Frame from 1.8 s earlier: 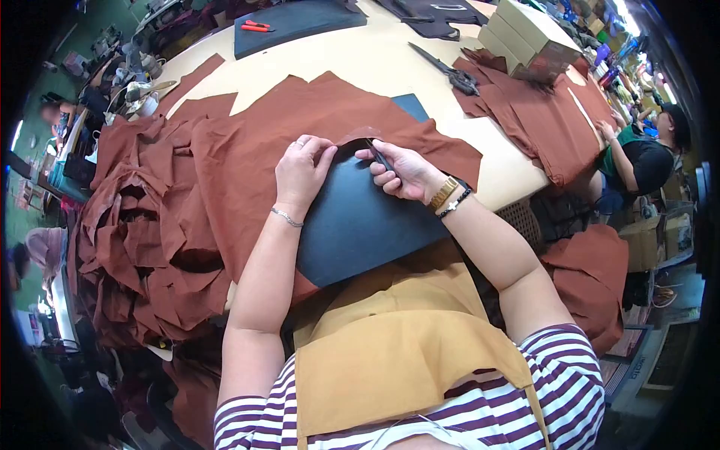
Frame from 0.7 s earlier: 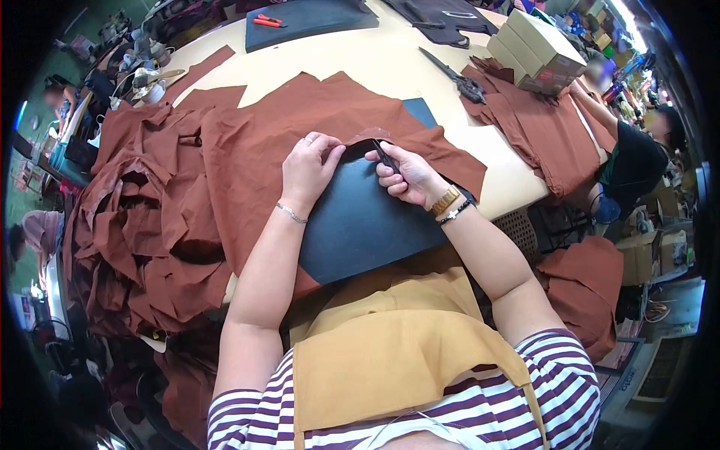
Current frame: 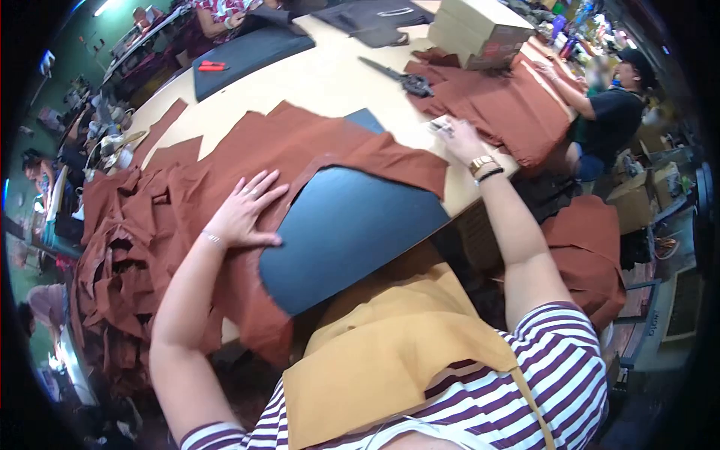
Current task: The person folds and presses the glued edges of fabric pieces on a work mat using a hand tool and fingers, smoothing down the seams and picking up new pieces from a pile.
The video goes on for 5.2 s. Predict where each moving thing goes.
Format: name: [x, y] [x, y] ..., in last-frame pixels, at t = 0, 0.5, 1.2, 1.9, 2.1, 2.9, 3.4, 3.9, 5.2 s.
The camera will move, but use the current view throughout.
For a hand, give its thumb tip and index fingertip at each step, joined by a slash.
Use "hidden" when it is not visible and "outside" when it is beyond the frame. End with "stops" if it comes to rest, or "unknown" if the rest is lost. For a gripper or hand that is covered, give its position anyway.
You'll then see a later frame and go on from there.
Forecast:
small black thread snips: [441, 128] [459, 126] stops
rust-brown fabric piece: [270, 157] [296, 187] [324, 252] [320, 247] [321, 248] [314, 251] [303, 247] [301, 243] [347, 224]
left hand: [282, 245]/[283, 188] [299, 182]/[272, 142] [351, 204]/[339, 182] [353, 195]/[337, 184] [339, 188]/[336, 180] [307, 192]/[322, 188] [293, 185]/[303, 185] [292, 181]/[298, 179] [333, 256]/[319, 230]
right hand: [440, 127]/[443, 120] [371, 195]/[378, 156] [406, 124]/[392, 114] [362, 178]/[352, 175] [361, 176]/[354, 175] [360, 188]/[342, 181] [347, 196]/[336, 185] [333, 190]/[314, 179] [357, 173]/[354, 153]

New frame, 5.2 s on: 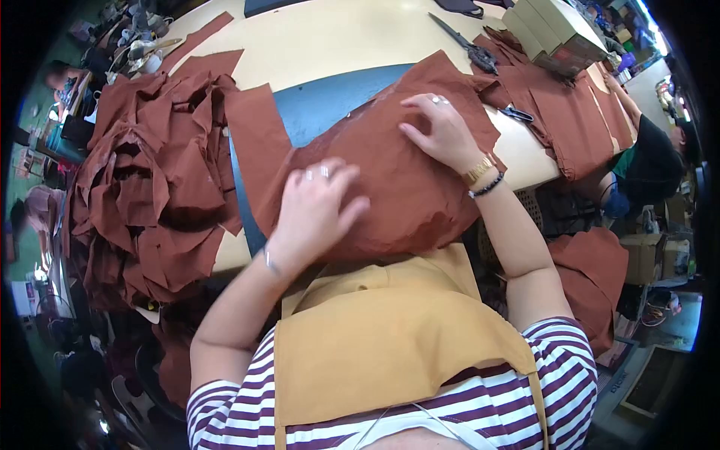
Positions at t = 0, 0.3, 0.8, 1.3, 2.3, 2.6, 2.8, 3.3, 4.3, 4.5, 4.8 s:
rust-brown fabric piece: [382, 174] [369, 181] [368, 182] [364, 184] [382, 173] [383, 173] [381, 177] [374, 181] [362, 191] [358, 190] [354, 203]
left hand: [362, 204]/[354, 172] [346, 120]/[342, 96] [344, 117]/[340, 94] [345, 119]/[341, 96] [349, 120]/[349, 107] [354, 122]/[357, 110] [343, 127]/[347, 118] [330, 139]/[334, 131] [305, 161]/[308, 154] [306, 161]/[309, 154] [301, 159]/[300, 149]
right hand: [408, 124]/[411, 103] [358, 115]/[363, 99] [352, 125]/[361, 106] [356, 120]/[361, 107] [448, 61]/[451, 50] [393, 100]/[391, 78] [382, 116]/[376, 95] [381, 117]/[367, 102] [367, 141]/[343, 126] [386, 121]/[370, 104] [346, 155]/[330, 141]

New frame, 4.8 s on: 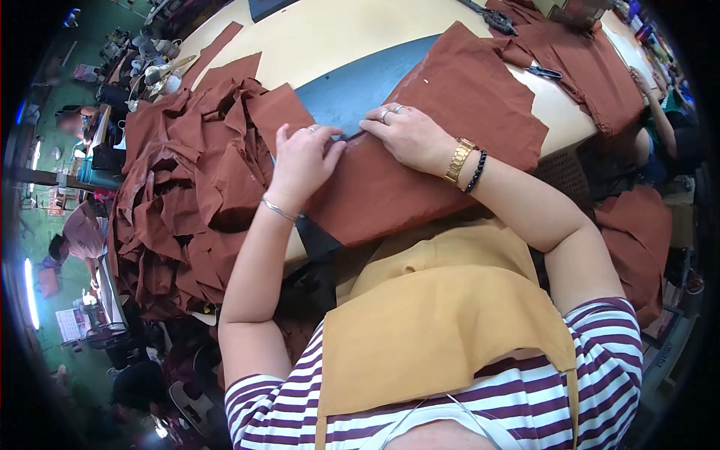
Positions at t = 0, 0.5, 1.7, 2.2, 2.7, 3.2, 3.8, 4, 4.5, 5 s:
rust-brown fabric piece: [399, 180] [392, 177] [398, 182] [397, 181] [393, 188] [391, 192] [381, 190] [388, 182] [398, 163] [314, 218]
left hand: [340, 145]/[337, 136] [310, 151]/[289, 147] [348, 152]/[336, 152] [325, 157]/[330, 151] [321, 160]/[333, 154] [312, 159]/[320, 155] [304, 162]/[313, 156] [304, 162]/[306, 151] [320, 211]/[297, 212] [181, 269]/[192, 255]
right hand: [384, 135]/[366, 123] [384, 133]/[370, 117] [387, 134]/[368, 124] [385, 138]/[366, 128] [371, 149]/[357, 141] [372, 153]/[347, 144] [360, 154]/[334, 147] [381, 136]/[362, 128] [416, 77]/[424, 73] [427, 63]/[427, 59]

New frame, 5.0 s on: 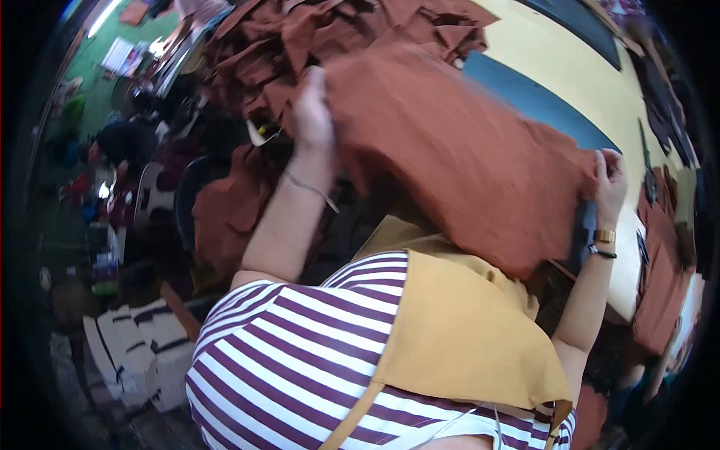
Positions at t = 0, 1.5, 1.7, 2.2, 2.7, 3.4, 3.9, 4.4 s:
rust-brown fabric piece: hidden hidden [393, 24] [392, 20] outside [615, 144] [602, 147] [563, 149]
left hand: [312, 73]/[332, 75] [346, 19]/[341, 15] [400, 7]/[370, 7] [386, 8]/[368, 10] [548, 9]/outside [519, 124]/[518, 86] [548, 103]/[555, 76] [505, 150]/[485, 101]
right hand: [598, 154]/[599, 152] [594, 176]/[597, 169] [590, 177]/[592, 173] [590, 177]/[590, 173] [598, 173]/[596, 165] [621, 225]/[618, 223] [629, 225]/[627, 222] [634, 222]/[633, 222]

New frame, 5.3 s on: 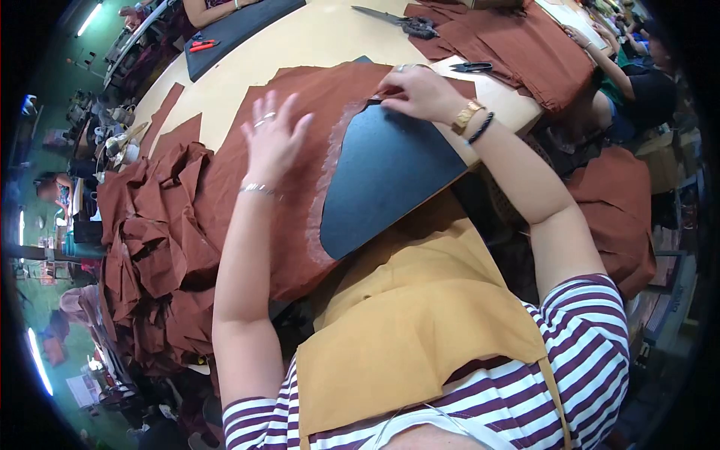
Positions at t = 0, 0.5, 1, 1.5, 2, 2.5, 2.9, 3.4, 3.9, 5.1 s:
small black thread snips: [471, 67] [471, 67] [470, 63] [306, 142] [333, 197] [357, 144] [381, 163] [318, 137] hidden [308, 190]
rust-brown fabric piece: [295, 146] [268, 139] [279, 169] [252, 164] [266, 140] [281, 149] [288, 157] [277, 139] [277, 122] [279, 121]
left hand: [310, 119]/[291, 95] [343, 100]/[328, 80] [276, 253]/[247, 242] [248, 239]/[232, 244] [286, 216]/[259, 199] [264, 243]/[316, 233] [280, 232]/[309, 207] [257, 205]/[280, 194] [268, 173]/[272, 169] [275, 183]/[273, 179]
right hand: [388, 102]/[386, 89] [384, 107]/[383, 99] [475, 66]/[472, 57] [303, 152]/[304, 132] [322, 219]/[337, 191] [328, 166]/[337, 158] [357, 201]/[370, 189] [316, 160]/[317, 135] [295, 93]/[297, 99] [297, 175]/[299, 197]

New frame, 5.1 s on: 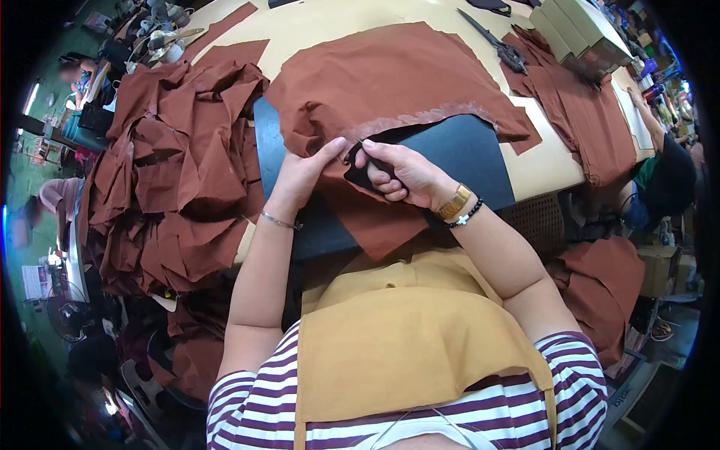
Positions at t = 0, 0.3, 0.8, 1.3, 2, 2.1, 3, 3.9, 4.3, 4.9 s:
small black thread snips: [374, 162] [374, 164] [374, 160] [505, 150] [476, 132] [473, 129] [472, 130] [539, 128] [561, 128] [561, 128]
rust-brown fabric piece: [382, 81] [382, 81] [383, 79] [396, 94] [382, 73] [385, 72] [374, 74] [383, 72] [338, 89] [309, 133]
left hand: [341, 140]/[338, 135] [342, 140]/[338, 134] [340, 140]/[335, 130] [289, 139]/[264, 99] [426, 110]/[421, 110] [426, 110]/[421, 110] [426, 110]/[421, 109] [432, 121]/[430, 117] [381, 92]/[352, 57] [343, 213]/[300, 160]
right hand: [368, 142]/[360, 164] [368, 143]/[362, 166] [370, 140]/[363, 163] [506, 134]/[481, 137] [470, 119]/[451, 125] [469, 115]/[451, 121] [469, 116]/[451, 123] [533, 107]/[521, 108] [476, 126]/[486, 106] [503, 132]/[502, 123]

